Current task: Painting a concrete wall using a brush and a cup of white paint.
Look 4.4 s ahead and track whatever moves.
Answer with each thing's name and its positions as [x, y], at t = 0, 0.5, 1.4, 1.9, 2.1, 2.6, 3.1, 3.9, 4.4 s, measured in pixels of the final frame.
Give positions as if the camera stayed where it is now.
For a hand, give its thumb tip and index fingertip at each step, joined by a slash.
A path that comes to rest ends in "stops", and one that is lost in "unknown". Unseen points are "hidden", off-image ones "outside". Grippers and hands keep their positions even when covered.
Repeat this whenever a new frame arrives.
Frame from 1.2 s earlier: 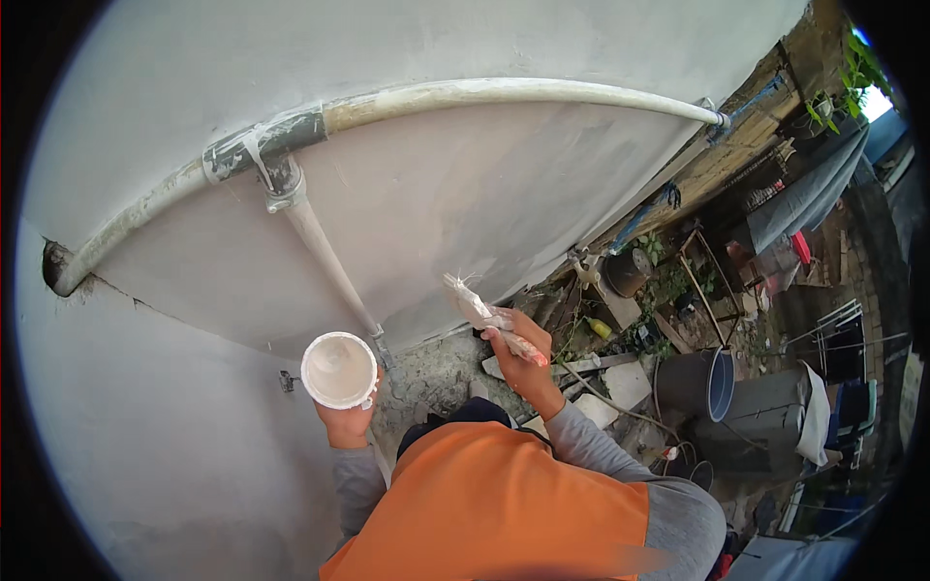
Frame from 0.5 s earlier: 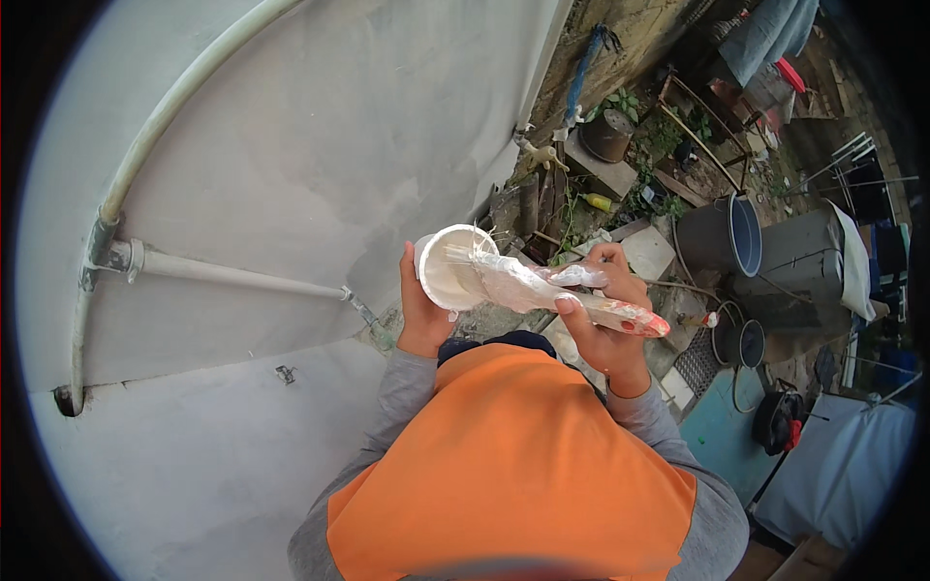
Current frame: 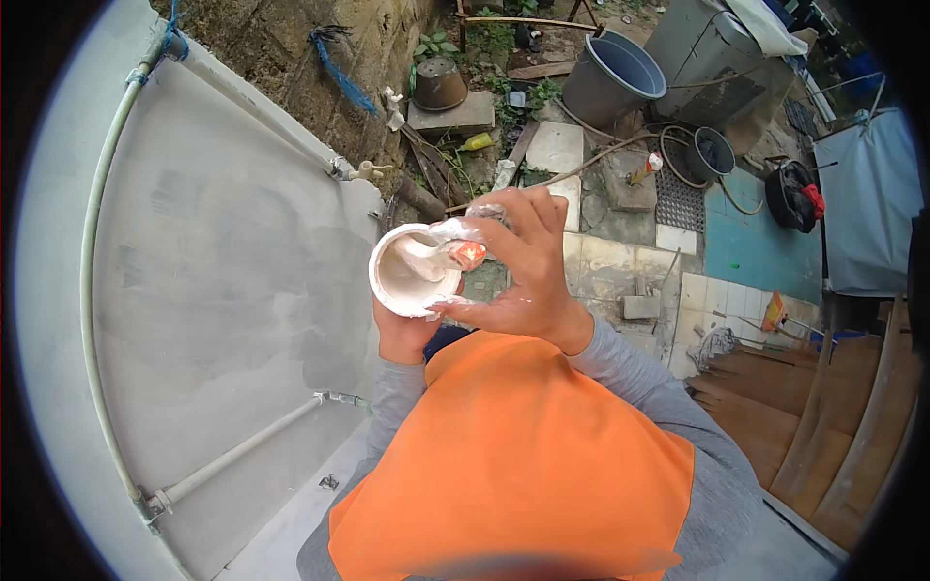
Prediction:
white plastic paint cup: [413, 272] [413, 208] [363, 218] [366, 227] [371, 226] [392, 212] [395, 215] [357, 222] [339, 215]
paint-covered brush with red handle: [440, 257] [433, 186] [370, 207] [366, 227] [349, 250] [374, 228] [380, 232] [341, 236] [321, 231]
left hand: [375, 258]/[413, 237] [400, 196]/[446, 187] [368, 195]/[407, 184] [374, 207]/[413, 189] [373, 206]/[408, 186] [377, 199]/[416, 178] [375, 201]/[418, 182] [344, 217]/[385, 198] [341, 209]/[380, 200]
right hand: [439, 303]/[463, 234] [508, 246]/[516, 235] [436, 240]/[448, 238] [447, 232]/[460, 220] [445, 241]/[459, 229] [447, 248]/[459, 236] [449, 247]/[457, 235] [549, 169]/[554, 146] [549, 179]/[538, 193]

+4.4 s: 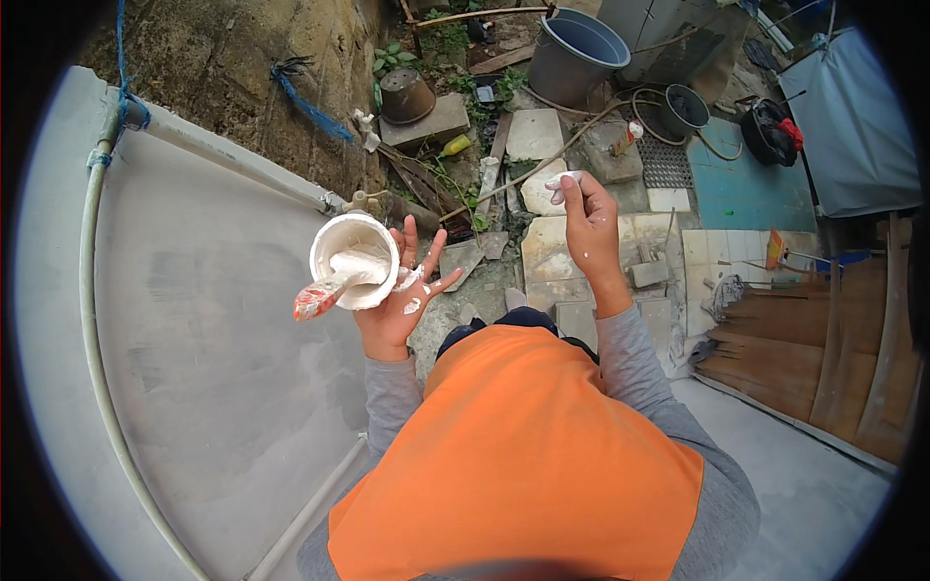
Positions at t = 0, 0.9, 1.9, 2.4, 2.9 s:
white plastic paint cup: [355, 261] [412, 200] [702, 73] [745, 100] [767, 82]
paint-covered brush with red handle: [340, 282] [396, 208] [698, 65] [744, 96] [766, 80]
left hand: [354, 255]/[395, 236] [411, 197]/[446, 191] [704, 84]/[716, 98] [743, 95]/[751, 109] [766, 78]/[770, 88]
right hand: [562, 180]/[553, 195] [548, 222]/[537, 215] [774, 213]/[769, 207] [807, 201]/[802, 196] [826, 143]/[820, 137]

